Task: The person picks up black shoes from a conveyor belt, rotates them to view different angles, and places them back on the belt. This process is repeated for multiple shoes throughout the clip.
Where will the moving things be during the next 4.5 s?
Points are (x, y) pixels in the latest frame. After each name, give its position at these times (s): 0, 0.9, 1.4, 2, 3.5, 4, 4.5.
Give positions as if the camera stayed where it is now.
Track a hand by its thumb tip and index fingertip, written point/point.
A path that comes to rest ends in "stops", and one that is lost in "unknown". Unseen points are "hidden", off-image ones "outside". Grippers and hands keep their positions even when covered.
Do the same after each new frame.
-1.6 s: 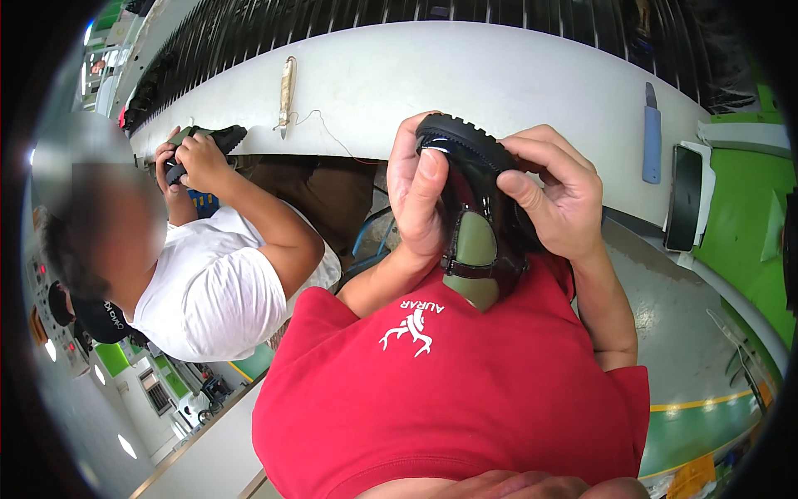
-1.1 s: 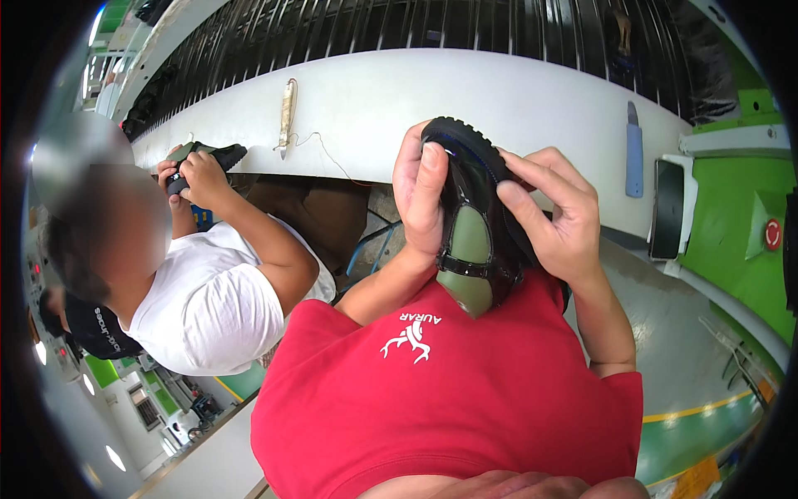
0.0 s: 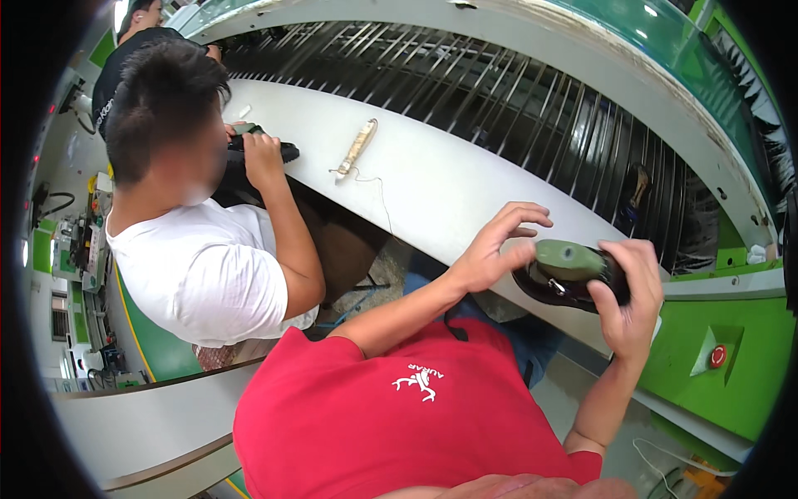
black patent shoe with sole on green last: (571, 274) (533, 254) (537, 260) (564, 279) (530, 266) (540, 264) (549, 275)
left hand: (538, 254)/(545, 216) (540, 299)/(550, 235) (539, 300)/(548, 239) (546, 313)/(554, 249) (517, 307)/(532, 226) (519, 293)/(538, 232) (531, 292)/(558, 237)
right hand: (582, 284)/(608, 247) (612, 244)/(568, 228) (603, 244)/(569, 230) (592, 260)/(569, 239) (534, 283)/(536, 284) (543, 290)/(559, 250) (536, 296)/(558, 261)

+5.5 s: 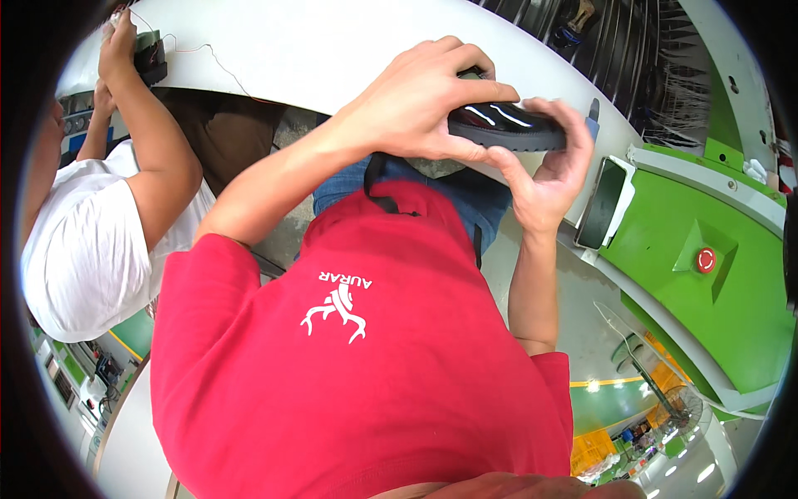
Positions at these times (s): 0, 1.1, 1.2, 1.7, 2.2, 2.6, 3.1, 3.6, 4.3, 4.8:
black patent shoe with sole on green last: (501, 121) (452, 86) (448, 86) (579, 27) hidden hidden hidden hidden hidden hidden
black rubber sole: hidden hidden hidden hidden hidden hidden hidden (611, 33) (544, 62) (509, 86)
left hand: (487, 149)/(510, 93) (416, 97)/(426, 37) (405, 98)/(416, 39) (380, 35)/(389, 1) (416, 63)/(416, 32) (426, 73)/(427, 45) (421, 62)/(424, 41) (573, 37)/outside (539, 35)/(532, 24) (506, 22)/(499, 23)
right hand: (485, 151)/(556, 101) (446, 136)/(523, 61) (444, 140)/(518, 64) (553, 87)/(675, 60) unknown

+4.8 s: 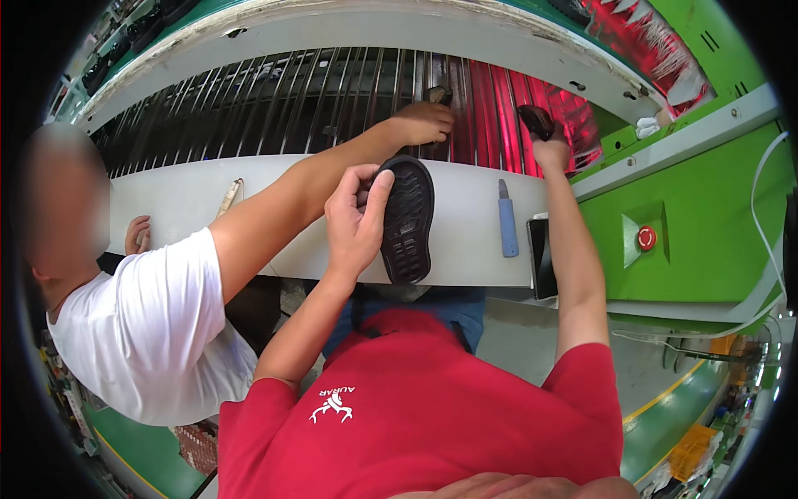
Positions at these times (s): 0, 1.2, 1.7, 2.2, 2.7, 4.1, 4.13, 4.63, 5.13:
black rubber sole: (407, 218) (408, 229) (383, 214) (380, 213) (374, 214) (378, 223) (379, 225) (424, 196) (428, 207)
black patent shoe upper on green last: (537, 122) (447, 236) (449, 203) (422, 246) (411, 253) (414, 257) (415, 257) (452, 233) (453, 238)
left hand: (383, 175)/(382, 175) (391, 164)/(397, 165) (353, 152)/(370, 153) (417, 210)/(397, 154) (427, 223)/(402, 166) (429, 226)/(413, 173) (429, 227)/(416, 174) (427, 231)/(411, 188) (420, 235)/(413, 214)
right hand: (523, 132)/(547, 121) (442, 177)/(446, 164) (443, 229)/(476, 193) (415, 290)/(457, 233) (407, 297)/(445, 239) (409, 298)/(446, 239) (409, 298)/(446, 238) (465, 260)/(474, 205) (470, 255)/(470, 208)

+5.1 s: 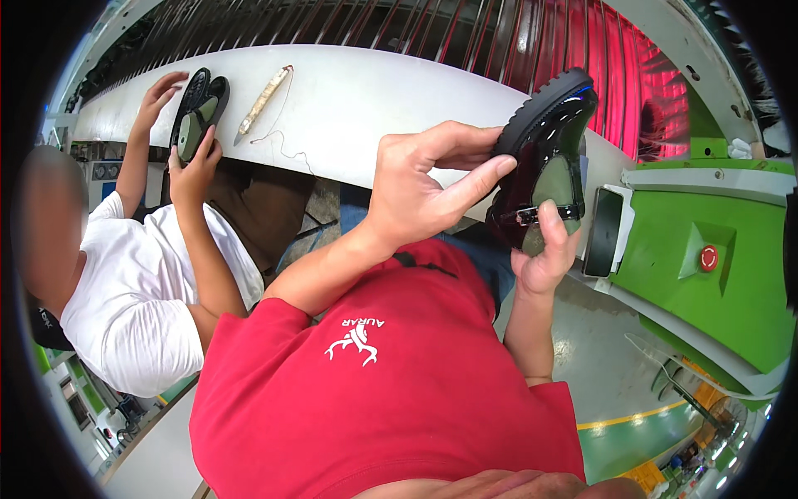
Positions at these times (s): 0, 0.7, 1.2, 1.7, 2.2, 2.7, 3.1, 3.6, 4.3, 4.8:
black rubber sole: (515, 135) (457, 176) (461, 183) (475, 135) (551, 160) (546, 152) (549, 154) (555, 156) (538, 165) (427, 180)
black patent shoe upper on green last: (545, 177) (430, 216) (437, 230) (449, 175) (505, 164) (509, 164) (520, 163) (527, 164) (493, 169) (417, 157)
left hand: (502, 162)/(500, 135) (389, 134)/(401, 111) (393, 150)/(410, 127) (360, 60)/(425, 79) (501, 191)/(498, 104) (501, 196)/(495, 121) (507, 195)/(502, 120) (513, 197)/(504, 125) (496, 172)/(488, 125) (418, 204)/(400, 110)
right hand: (545, 205)/(555, 155) (449, 231)/(499, 170) (461, 192)/(461, 176) (455, 276)/(504, 181) (500, 177)/(537, 105) (584, 131)/(530, 108) (579, 135)/(538, 112) (586, 140)/(542, 113) (513, 188)/(521, 130) (460, 187)/(456, 161)

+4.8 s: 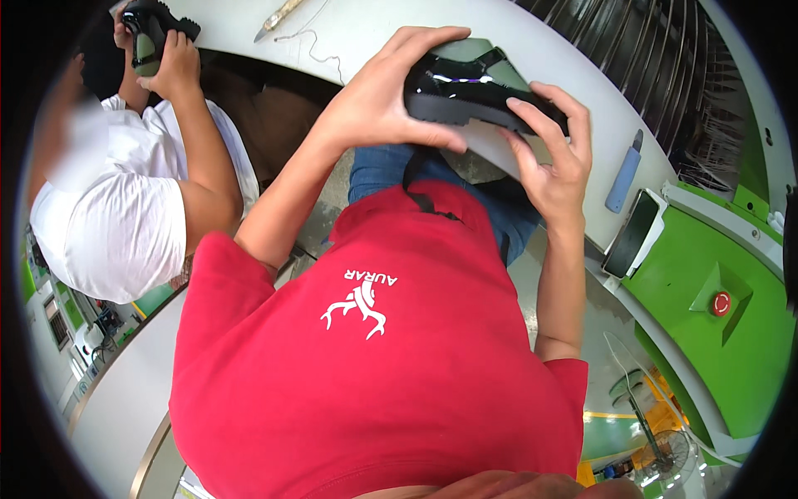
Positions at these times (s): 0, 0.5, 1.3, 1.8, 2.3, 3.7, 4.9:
black rubber sole: (474, 112) (470, 114) (508, 105) (480, 92) (477, 96) hidden hidden
black patent shoe upper on green last: (476, 80) (472, 81) (532, 84) (498, 68) (495, 73) hidden hidden
left hand: (456, 137)/(464, 30) (471, 139)/(472, 35) (499, 115)/(530, 43) (456, 101)/(476, 29) (463, 100)/(471, 31) (446, 57)/(436, 35) outside
right hand: (505, 133)/(513, 101) (503, 131)/(517, 104) (503, 141)/(629, 26) (489, 122)/(556, 59) (485, 125)/(559, 73) unknown

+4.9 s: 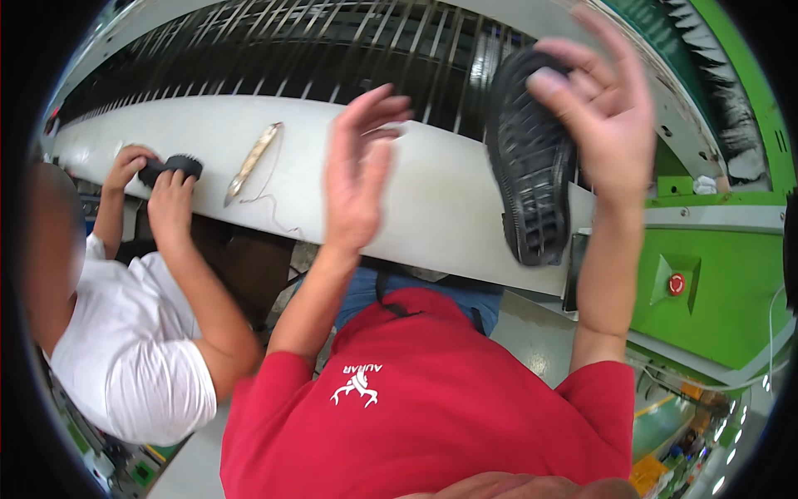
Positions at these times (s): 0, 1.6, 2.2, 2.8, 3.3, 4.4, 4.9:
black rubber sole: (532, 156) (429, 185) (493, 239) (439, 191) (461, 209) (441, 208) (448, 210)
black patent shoe upper on green last: hidden (510, 176) (507, 185) (504, 192) (516, 231) (474, 254) (483, 253)
left hand: (391, 139)/(391, 92) (426, 117)/(428, 102) (505, 169)/(505, 146) (444, 122)/(443, 114) (469, 156)/(472, 120) (497, 220)/(489, 159) (498, 215)/(506, 168)
right hand: (549, 79)/(585, 21) (545, 224)/(524, 198) (537, 193)/(543, 172) (500, 206)/(525, 174) (491, 273)/(538, 233) (452, 297)/(496, 242) (460, 294)/(504, 237)

